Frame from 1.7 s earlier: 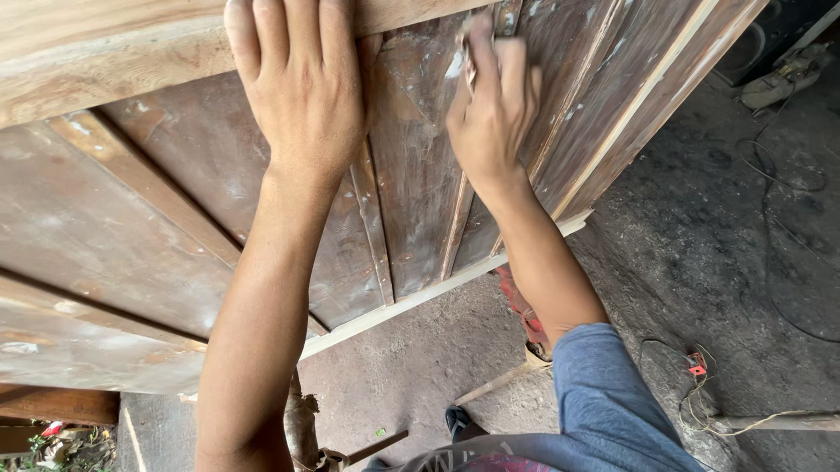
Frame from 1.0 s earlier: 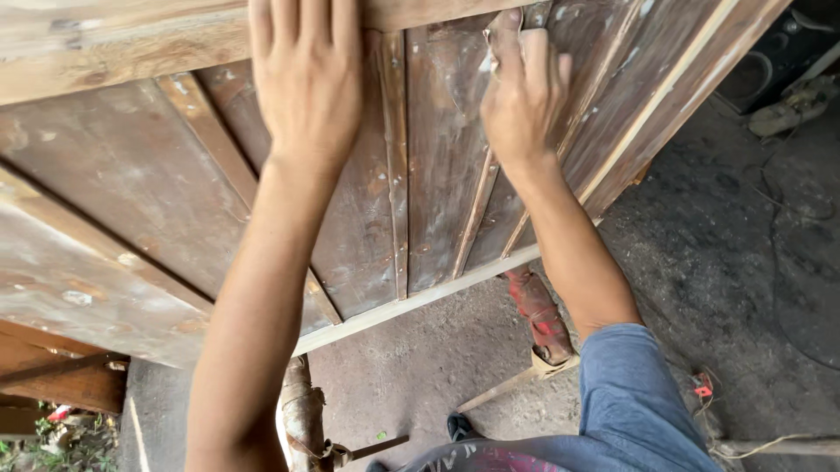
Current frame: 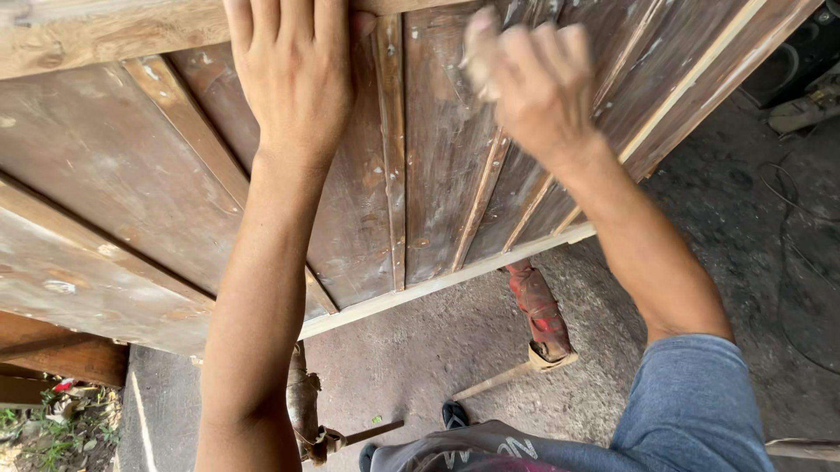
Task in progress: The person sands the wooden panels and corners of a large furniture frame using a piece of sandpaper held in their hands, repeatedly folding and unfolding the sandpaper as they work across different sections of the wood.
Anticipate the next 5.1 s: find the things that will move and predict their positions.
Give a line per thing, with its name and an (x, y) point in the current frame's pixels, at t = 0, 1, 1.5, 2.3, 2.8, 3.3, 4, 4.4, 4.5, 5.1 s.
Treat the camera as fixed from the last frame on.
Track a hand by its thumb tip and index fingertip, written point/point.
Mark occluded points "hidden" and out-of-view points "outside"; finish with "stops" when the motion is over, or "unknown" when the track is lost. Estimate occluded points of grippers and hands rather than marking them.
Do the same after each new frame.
folded reddish-brown sandpaper: (480, 68) (450, 145) (431, 242) (486, 101) (478, 110) (481, 131) (489, 97) (425, 302) (450, 335) outside
left hand: (353, 16)/outside (345, 38)/outside unknown
right hand: (464, 50)/(468, 14) (447, 136)/(438, 109) (415, 241)/(406, 237) (476, 143)/(479, 126) (452, 159)/(449, 141) (456, 167)/(463, 143) (478, 97)/(480, 81) (432, 313)/(421, 298) (489, 412)/(476, 392) outside

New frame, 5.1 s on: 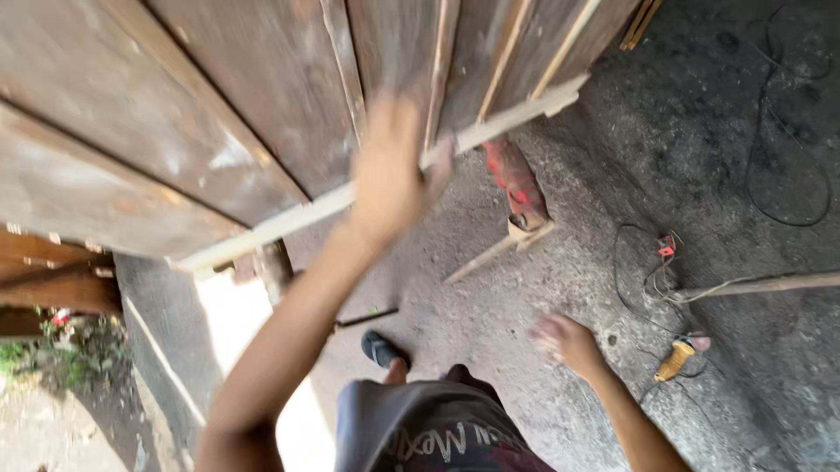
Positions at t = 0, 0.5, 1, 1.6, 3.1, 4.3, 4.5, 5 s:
folded reddish-brown sandpaper: (549, 341) (475, 383) (437, 381) (369, 408) (432, 282) (415, 282) (417, 282) (424, 272)
left hand: (440, 150)/(417, 96) (455, 387)/(453, 386) (426, 410)/(420, 371) (349, 413)/(355, 395) (425, 285)/(420, 274) (408, 284)/(405, 273) (409, 283)/(406, 271) (373, 254)/(375, 241)
right hand: (546, 331)/(536, 330) (476, 380)/(471, 373) (452, 382)/(446, 372) (375, 417)/(369, 401) (576, 387)/(572, 381) (551, 370)/(552, 375) (539, 326)/(539, 297) (428, 275)/(426, 264)

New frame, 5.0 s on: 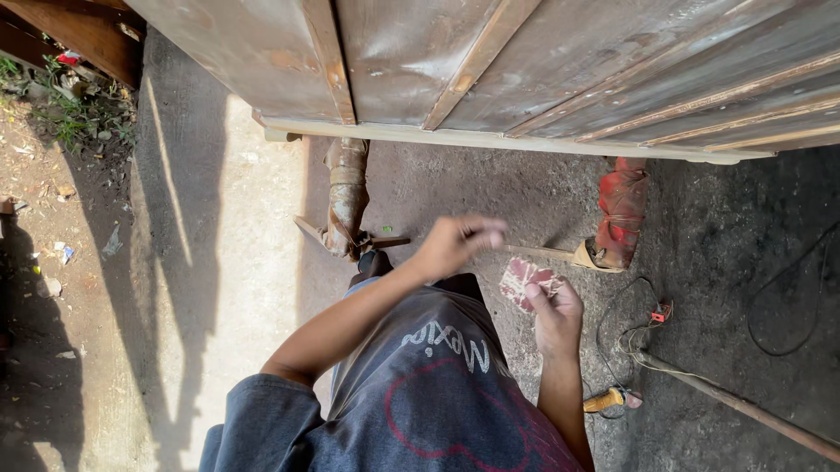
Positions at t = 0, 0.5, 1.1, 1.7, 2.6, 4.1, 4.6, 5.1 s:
folded reddish-brown sandpaper: (528, 283) (559, 251) (563, 222) (574, 229) (538, 234) (540, 201) outside outside
left hand: (497, 243)/(504, 229) (441, 103)/(447, 113) (415, 107)/(416, 121) (405, 92)/(399, 91) (422, 104)/(425, 91) (542, 204)/(541, 186) outside unknown
right hand: (531, 289)/(533, 277) (560, 254)/(563, 244) (566, 227)/(564, 220) (574, 232)/(574, 224) (535, 241)/(536, 232) (539, 217)/(542, 199) (798, 28)/outside outside

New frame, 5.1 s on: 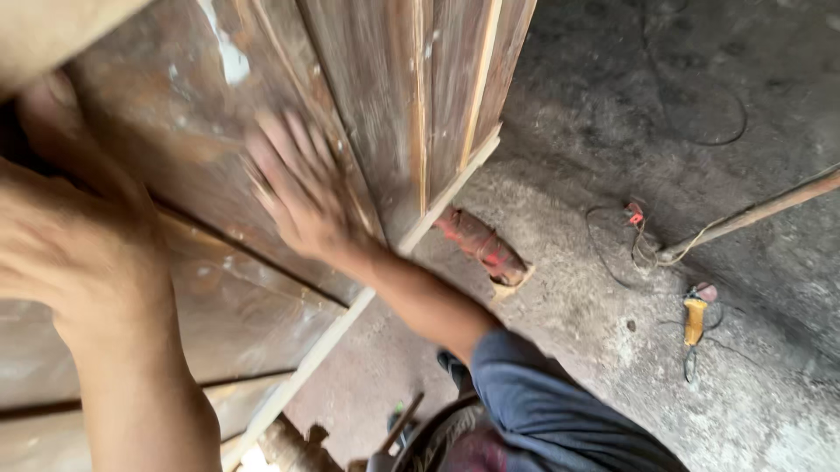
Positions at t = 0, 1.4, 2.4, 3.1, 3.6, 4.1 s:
folded reddish-brown sandpaper: (282, 164) (133, 111) (223, 215) (307, 246) (317, 207) (295, 197)
right hand: (266, 186)/(260, 143) (182, 139)/(132, 132) (208, 222)/(169, 190) (298, 246)/(288, 230) (324, 241)/(325, 218) (300, 221)/(307, 200)

